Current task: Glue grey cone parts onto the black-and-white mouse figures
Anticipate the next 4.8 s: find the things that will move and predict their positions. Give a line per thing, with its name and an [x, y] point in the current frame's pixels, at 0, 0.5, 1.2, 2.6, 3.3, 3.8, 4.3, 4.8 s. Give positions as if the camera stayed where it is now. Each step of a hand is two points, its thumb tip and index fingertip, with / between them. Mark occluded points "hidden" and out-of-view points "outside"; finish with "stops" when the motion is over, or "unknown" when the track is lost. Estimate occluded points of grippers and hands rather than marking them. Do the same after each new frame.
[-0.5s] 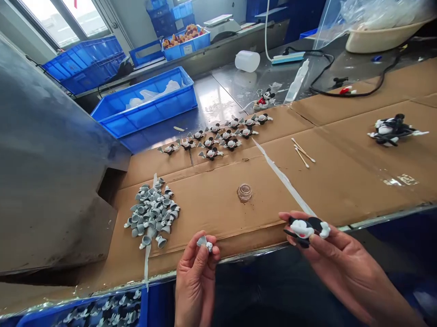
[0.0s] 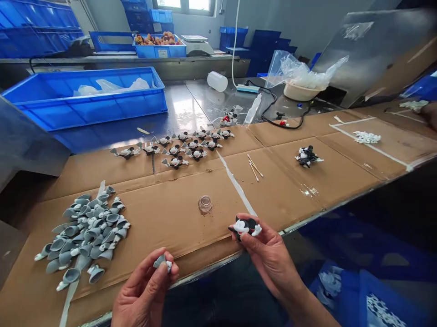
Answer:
black-and-white mouse figure: [245, 227] [230, 207] [213, 192] [203, 197] [216, 189] [234, 228] [217, 255] [211, 262]
grey cone part with white glove: [163, 263] [166, 250] [161, 254] [161, 257] [159, 254] [183, 262] [182, 268] [181, 272]
left hand: [168, 265]/[162, 251] [169, 251]/[165, 238] [170, 255]/[165, 242] [171, 257]/[164, 244] [167, 255]/[163, 244] [184, 262]/[180, 248] [185, 272]/[178, 256] [185, 278]/[173, 268]
right hand: [240, 233]/[238, 216] [224, 212]/[227, 198] [214, 199]/[214, 190] [205, 201]/[209, 198] [213, 195]/[221, 185] [234, 233]/[237, 218] [217, 261]/[215, 247] [207, 270]/[209, 252]

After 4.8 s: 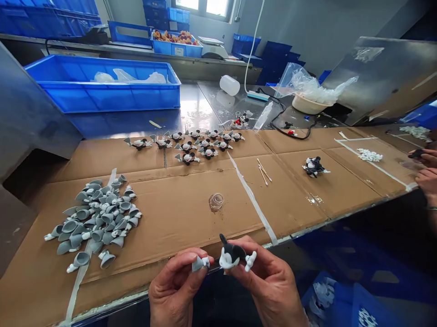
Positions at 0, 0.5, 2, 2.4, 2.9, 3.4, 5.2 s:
black-and-white mouse figure: [232, 255] [228, 257] [229, 268] [230, 275] [232, 285] stops
grey cone part with white glove: [200, 263] [202, 267] [206, 277] [207, 284] hidden hidden [208, 291]
left hand: [206, 269]/[192, 258] [205, 272]/[196, 266] [209, 279]/[205, 274] [208, 287]/[207, 280] unknown
right hand: [229, 263]/[229, 246] [225, 262]/[225, 246] [225, 271]/[226, 257] [230, 277]/[229, 262] [233, 286]/[232, 268] [235, 284]/[232, 269] [237, 279]/[233, 268]

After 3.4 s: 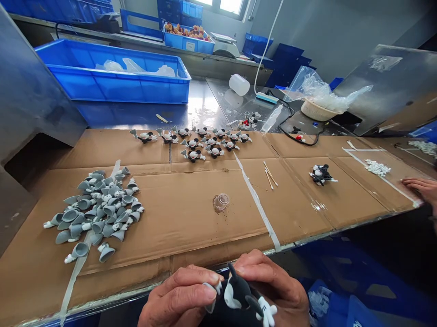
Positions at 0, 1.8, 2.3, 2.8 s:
black-and-white mouse figure: [239, 293] [239, 293] [237, 288] [193, 295]
grey cone part with white glove: hidden [213, 297] [209, 298] [161, 304]
right hand: [242, 292]/[240, 275] [244, 286]/[241, 274] [238, 296]/[237, 269] [195, 314]/[193, 282]

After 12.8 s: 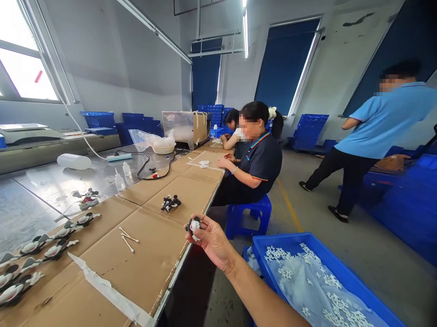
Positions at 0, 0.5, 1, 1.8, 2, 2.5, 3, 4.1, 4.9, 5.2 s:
black-and-white mouse figure: [194, 228] [177, 245] [152, 271] outside outside outside outside outside outside outside

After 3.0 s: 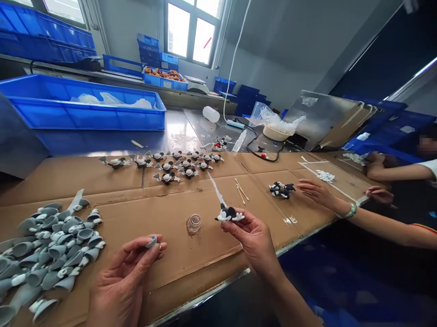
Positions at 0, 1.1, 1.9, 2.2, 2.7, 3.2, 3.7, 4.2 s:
black-and-white mouse figure: [229, 214] [199, 211] [196, 213] [195, 213] [196, 213] [197, 213] [211, 202] [208, 206]
grey cone part with white glove: [153, 243] [152, 251] [149, 254] [150, 254] [149, 254] [150, 253] [155, 253] [156, 253]
left hand: [162, 248]/[151, 241] [159, 251]/[150, 246] [158, 254]/[148, 249] [159, 251]/[149, 248] [158, 253]/[148, 251] [159, 253]/[149, 249] stops
right hand: [221, 222]/[224, 210] [196, 218]/[202, 214] [196, 219]/[200, 216] [194, 219]/[200, 215] [196, 219]/[201, 216] [197, 219]/[202, 216] [209, 208]/[213, 199] [206, 214]/[214, 211]

